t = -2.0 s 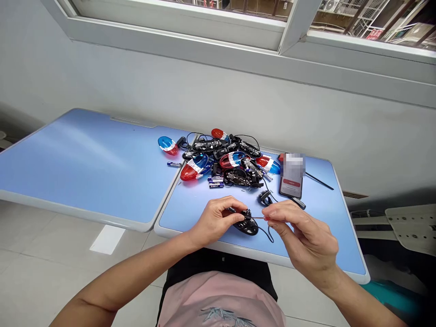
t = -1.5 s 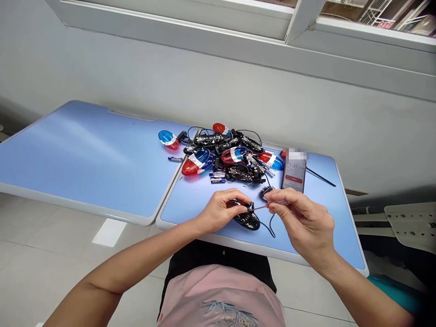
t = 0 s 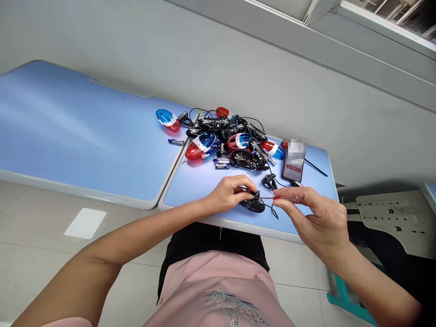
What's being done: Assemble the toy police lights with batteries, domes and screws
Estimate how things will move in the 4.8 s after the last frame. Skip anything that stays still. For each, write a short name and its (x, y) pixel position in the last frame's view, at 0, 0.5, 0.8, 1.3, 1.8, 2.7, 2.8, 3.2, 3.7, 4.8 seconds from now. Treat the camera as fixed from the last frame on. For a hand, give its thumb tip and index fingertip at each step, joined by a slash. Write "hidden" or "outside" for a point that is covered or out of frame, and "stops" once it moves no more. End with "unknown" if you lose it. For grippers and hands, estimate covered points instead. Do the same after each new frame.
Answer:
small red-handled screwdriver: (275, 198) (276, 199) (274, 200) (272, 206) (270, 210) (271, 206) (271, 206) (274, 204) (270, 201) (275, 201)
left hand: (253, 195)/(256, 194) (252, 199)/(254, 197) (251, 200)/(254, 198) (252, 200)/(255, 199) (250, 208)/(255, 198) (251, 208)/(255, 197) (251, 208)/(255, 197) (251, 206)/(255, 196) stops
right hand: (276, 199)/(279, 198) (279, 200)/(283, 203) (277, 199)/(288, 202) (281, 207)/(287, 212) (284, 212)/(287, 215) (281, 205)/(289, 208) (288, 208)/(284, 208) (282, 203)/(292, 208) (285, 205)/(284, 207) (292, 202)/(289, 204)

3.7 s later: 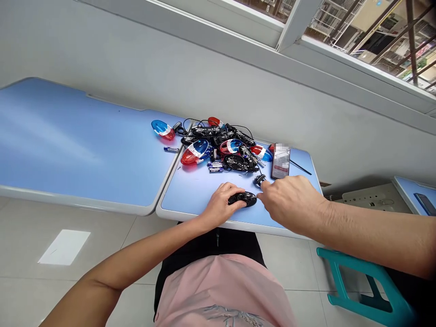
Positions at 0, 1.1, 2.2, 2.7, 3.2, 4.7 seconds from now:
small red-handled screwdriver: (260, 195) (264, 195) (263, 178) (266, 178) (266, 190) (261, 188)
right hand: (272, 197)/(272, 199) (278, 195)/(276, 198) (265, 175)/(268, 177) (269, 176)/(271, 179) (270, 188)/(271, 191) (268, 186)/(265, 190)

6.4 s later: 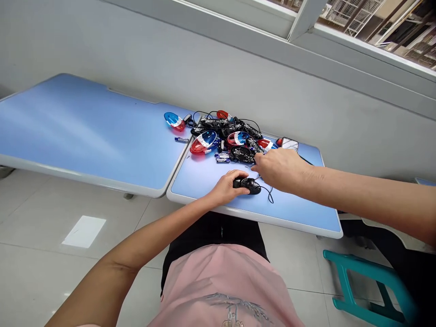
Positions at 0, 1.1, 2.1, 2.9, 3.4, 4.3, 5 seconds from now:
assembled toy police light with black base and clamp: (247, 185) (249, 185) (250, 186) (248, 185) (250, 184) (258, 175) outside
small red-handled screwdriver: (259, 175) (270, 175) (276, 182) (272, 178) (270, 183) (327, 163) hidden
left hand: (248, 192)/(250, 178) (250, 190)/(249, 180) (252, 191)/(252, 181) (252, 189)/(251, 179) (252, 189)/(253, 180) (253, 171)/(251, 168) outside
right hand: (263, 170)/(262, 168) (282, 174)/(280, 181) (275, 175)/(279, 189) (277, 176)/(280, 184) (272, 177)/(280, 192) (337, 159)/(316, 172) unknown

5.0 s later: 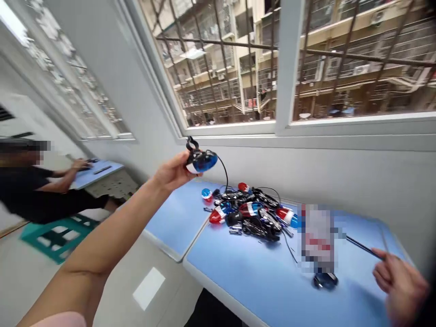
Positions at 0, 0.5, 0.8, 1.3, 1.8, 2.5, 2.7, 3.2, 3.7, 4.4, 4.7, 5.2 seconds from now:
assembled toy police light with black base and clamp: (202, 160) (155, 147) (165, 166) (169, 193) (167, 196) stops
small red-handled screwdriver: hidden hidden hidden hidden (354, 246) (353, 247) (352, 255) (354, 268) (353, 267) (347, 266) stops
open black oval light base with wire: (258, 229) (258, 229) (258, 229) (258, 229) (258, 229) (258, 229) (258, 229) (252, 231) (237, 226) (237, 239) (237, 272) (243, 280)
left hand: (188, 151)/(196, 153) (155, 142)/(152, 142) (163, 160)/(164, 161) (171, 191)/(168, 191) (169, 201)/(164, 195) (246, 228)/(252, 224) (246, 226)/(251, 227) (245, 226)/(245, 226) (232, 220)/(230, 220) (230, 237)/(229, 236) (229, 266)/(232, 266) (234, 274)/(240, 267)

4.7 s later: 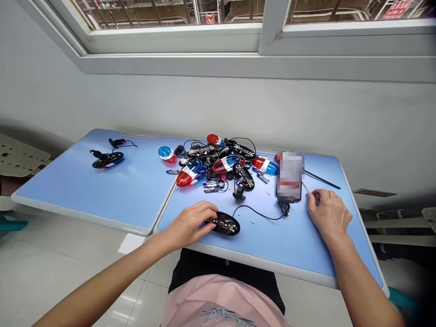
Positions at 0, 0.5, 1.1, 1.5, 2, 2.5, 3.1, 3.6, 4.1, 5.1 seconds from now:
open black oval light base with wire: (222, 223) (229, 227) (232, 229) (234, 222) (234, 227) (231, 226) (233, 224) (231, 219) (232, 219) (233, 214)
blue and silver AA battery: (262, 178) (262, 178) (262, 178) (262, 178) (264, 178) (261, 174) (265, 225) (259, 226) (260, 231) (236, 205)
left hand: (214, 222)/(217, 221) (220, 227)/(226, 220) (222, 231)/(229, 220) (228, 221)/(234, 211) (227, 229)/(234, 217) (223, 232)/(231, 212) (216, 230)/(227, 219) (218, 226)/(226, 211) (221, 226)/(228, 212) (228, 206)/(229, 187)
right hand: (311, 193)/(314, 194) (311, 193)/(315, 192) (290, 190)/(287, 187) (268, 186)/(267, 184) (266, 181)/(267, 179) (265, 179)/(265, 178) (263, 226)/(260, 212) (258, 229)/(252, 213) (258, 235)/(252, 229) (236, 208)/(231, 195)

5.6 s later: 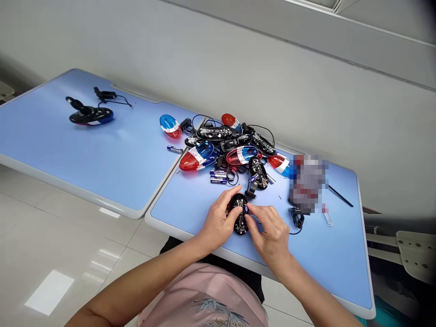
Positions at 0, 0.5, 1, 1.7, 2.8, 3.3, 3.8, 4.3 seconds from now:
left hand: (239, 206)/(242, 188) (239, 206)/(244, 189) (239, 205)/(243, 188) (240, 203)/(247, 193) stops
right hand: (249, 217)/(245, 205) (256, 209)/(257, 203) (249, 213)/(247, 210) (252, 222)/(247, 222) (253, 210)/(252, 204) (249, 211)/(249, 207) (248, 214)/(246, 207) (248, 215)/(244, 208)

